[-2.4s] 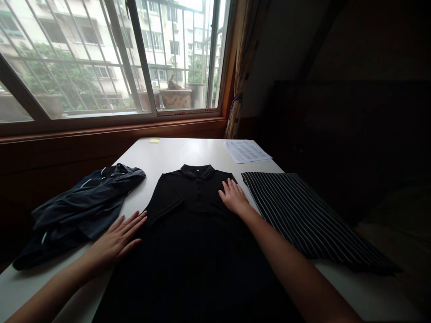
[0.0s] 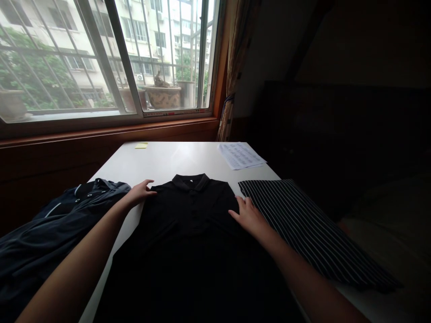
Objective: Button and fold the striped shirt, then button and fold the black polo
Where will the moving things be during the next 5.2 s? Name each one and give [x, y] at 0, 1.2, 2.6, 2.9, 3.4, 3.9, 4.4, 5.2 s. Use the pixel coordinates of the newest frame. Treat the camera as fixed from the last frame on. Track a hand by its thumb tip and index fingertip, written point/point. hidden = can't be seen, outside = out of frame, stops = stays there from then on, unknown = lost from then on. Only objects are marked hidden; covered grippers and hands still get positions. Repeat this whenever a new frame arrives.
black polo shirt: [191, 247] [191, 247] [195, 245] [198, 244] [207, 240] [195, 257] [194, 250] [190, 213]
left hand: [158, 192]/[154, 182] [121, 245]/[120, 225] [157, 229]/[166, 220] [138, 223]/[158, 215] [138, 234]/[144, 236] outside [160, 202]/[162, 194] [146, 181]/[146, 181]
right hand: [232, 210]/[237, 197] [249, 237]/[248, 213] [228, 322]/outside outside [265, 264]/[270, 276] [261, 253]/[262, 257] [284, 239]/[270, 225] [244, 160]/[241, 154]

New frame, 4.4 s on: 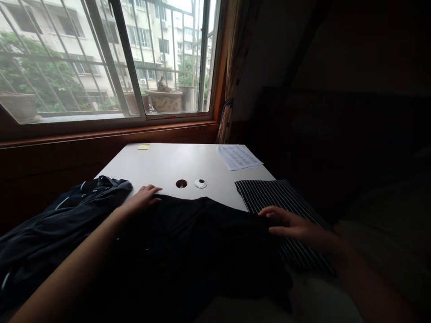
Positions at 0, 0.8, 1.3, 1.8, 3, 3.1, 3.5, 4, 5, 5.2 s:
black polo shirt: [192, 244] [189, 211] [191, 216] [197, 217] [208, 244] [208, 244] [208, 244] [206, 238] stops
left hand: [161, 199]/[162, 192] [148, 179]/[148, 179] [157, 227]/[159, 222] [140, 282]/[155, 275] unknown
right hand: [271, 229]/[260, 218] [241, 160]/[238, 155] [237, 197]/[236, 191] [304, 203]/[304, 200] [340, 264]/[343, 270] [320, 238]/[317, 239] [256, 184]/[255, 188] [250, 176]/[248, 179] [253, 175]/[256, 169] [253, 173]/[255, 168]

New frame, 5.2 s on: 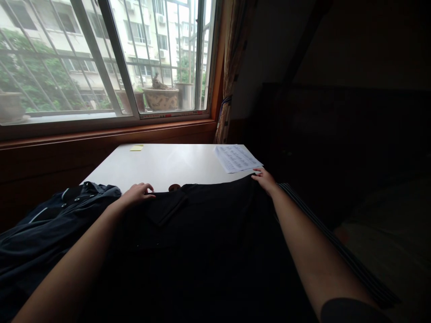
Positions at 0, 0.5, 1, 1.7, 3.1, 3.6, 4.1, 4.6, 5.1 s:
black polo shirt: [199, 247] [198, 243] [198, 244] [198, 244] [199, 241] [200, 238] [203, 251] [206, 282] [208, 288]
left hand: [154, 195]/[151, 192] [151, 191]/[148, 192] [161, 195]/[163, 186] [152, 205]/[145, 193] [140, 197]/[143, 194] [133, 192]/[131, 191] [119, 197]/[119, 195] [61, 304]/[73, 291] outside
right hand: [252, 176]/[253, 170] [253, 178]/[252, 172] [221, 180]/[220, 173] [198, 194]/[201, 183] [245, 173]/[246, 171] [262, 170]/[260, 170] [279, 172]/[278, 172] [343, 241]/[333, 237] [362, 289]/[350, 275]

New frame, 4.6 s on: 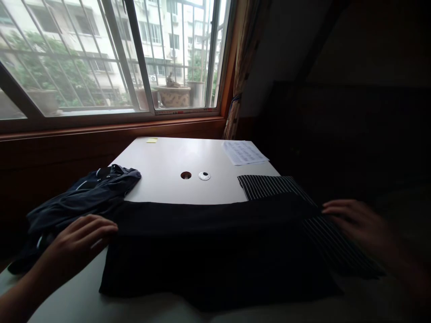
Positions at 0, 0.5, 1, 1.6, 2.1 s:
black polo shirt: [212, 244] [213, 250] [214, 251] [212, 251] [211, 255]
left hand: [110, 238]/[117, 231] [101, 264]/[109, 256] [95, 284]/[106, 277] [124, 280]/[135, 273] [111, 277]/[128, 269]
right hand: [331, 215]/[325, 215] [344, 253]/[336, 243] [354, 275]/[346, 268] [229, 302]/[222, 283] [222, 271]/[214, 272]

